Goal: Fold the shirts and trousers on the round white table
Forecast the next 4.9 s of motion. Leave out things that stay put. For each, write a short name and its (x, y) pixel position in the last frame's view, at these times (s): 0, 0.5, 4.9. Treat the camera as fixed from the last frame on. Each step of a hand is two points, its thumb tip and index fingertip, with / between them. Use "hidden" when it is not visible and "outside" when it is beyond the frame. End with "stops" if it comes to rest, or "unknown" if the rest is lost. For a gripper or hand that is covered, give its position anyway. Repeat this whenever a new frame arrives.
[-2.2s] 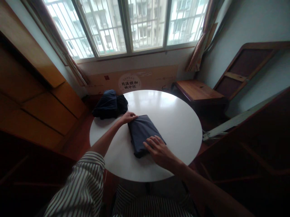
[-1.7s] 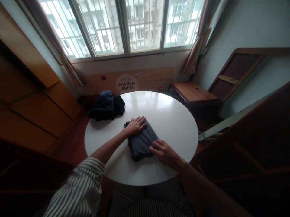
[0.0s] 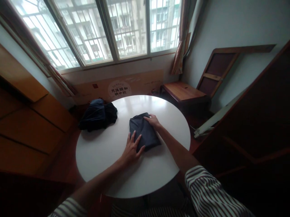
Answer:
small folded grey-blue garment: (144, 132) (158, 122) (148, 111)
left hand: (143, 147)/(141, 135) (159, 140)/(157, 128) unknown
right hand: (143, 117)/(145, 117) (165, 122)/(164, 115) (150, 117)/(152, 112)

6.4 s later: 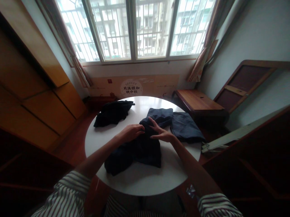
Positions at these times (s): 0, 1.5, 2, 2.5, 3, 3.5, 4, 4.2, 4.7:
navy button-up shirt: (136, 149) (142, 128) (139, 130) (146, 130) (123, 103) (135, 133) (142, 112) (141, 117) (144, 119)
left hand: (144, 132)/(144, 132) (96, 106)/(98, 107) (116, 131)/(113, 130) (113, 128)/(112, 130) (134, 125)/(134, 125) (80, 128)/(81, 129) (110, 86)/(107, 81) (134, 129)/(135, 128) (138, 146)/(133, 135)
right hand: (152, 138)/(150, 118) (181, 116)/(180, 115) (145, 128)/(139, 127) (135, 115)/(129, 114) (124, 79)/(126, 70) (194, 122)/(196, 122) (169, 81)/(173, 75) (158, 117)/(156, 118) (168, 136)/(162, 129)

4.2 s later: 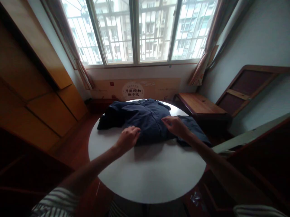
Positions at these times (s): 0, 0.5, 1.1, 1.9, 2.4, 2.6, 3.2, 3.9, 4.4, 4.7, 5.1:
navy button-up shirt: (146, 121) (148, 122) (144, 120) (145, 126) (144, 130) (145, 132) (147, 135) (146, 136) (144, 137) stops
left hand: (139, 133)/(140, 131) (142, 150)/(137, 138) (116, 123)/(114, 120) (131, 145)/(134, 144) (125, 150)/(128, 151) (123, 151)/(127, 149) (127, 168)/(132, 165) (118, 161)/(125, 155) (102, 162)/(112, 159) (104, 166)/(110, 159) (109, 163)/(113, 152)
right hand: (163, 121)/(161, 122) (172, 140)/(166, 133) (172, 129)/(169, 123) (152, 152)/(152, 154) (167, 155)/(162, 155) (179, 152)/(178, 155) (184, 162)/(173, 155) (172, 164)/(168, 154) (174, 163)/(180, 168) (169, 165)/(166, 152) (190, 161)/(181, 160)

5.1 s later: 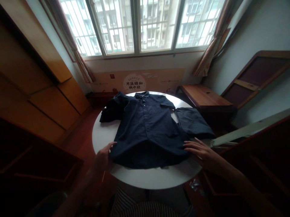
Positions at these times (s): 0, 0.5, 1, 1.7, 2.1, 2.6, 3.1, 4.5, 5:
navy button-up shirt: (146, 129) (144, 130) (146, 130) (146, 130) (148, 132) (147, 134) (146, 133) (148, 135) (145, 132)
left hand: (112, 153)/(116, 143) (101, 158)/(108, 154) (126, 158)/(133, 156) (139, 171)/(141, 171) (155, 134)/(154, 134) (157, 130)/(157, 123) (157, 130)/(157, 123) (151, 127)/(154, 126) unknown
right hand: (192, 152)/(183, 151) (192, 159)/(191, 162) (169, 159)/(158, 158) (161, 167)/(158, 169) (164, 126)/(163, 127) (167, 106)/(167, 105) unknown

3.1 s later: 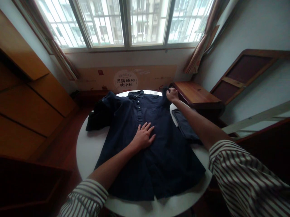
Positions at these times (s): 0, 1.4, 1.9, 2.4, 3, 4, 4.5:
left hand: (155, 135)/(155, 127) (149, 132)/(152, 130) unknown

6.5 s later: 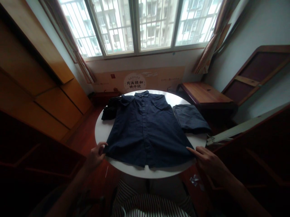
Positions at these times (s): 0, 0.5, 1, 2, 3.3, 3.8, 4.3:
left hand: (105, 152)/(107, 146) (106, 154)/(117, 151) (113, 155)/(120, 152) (100, 158)/(101, 158) (127, 94)/(125, 93) (123, 93)/(122, 92) (112, 133)/(109, 134)
right hand: (199, 155)/(185, 148) (177, 159)/(168, 152) (141, 170)/(140, 168) (146, 177)/(144, 173) unknown

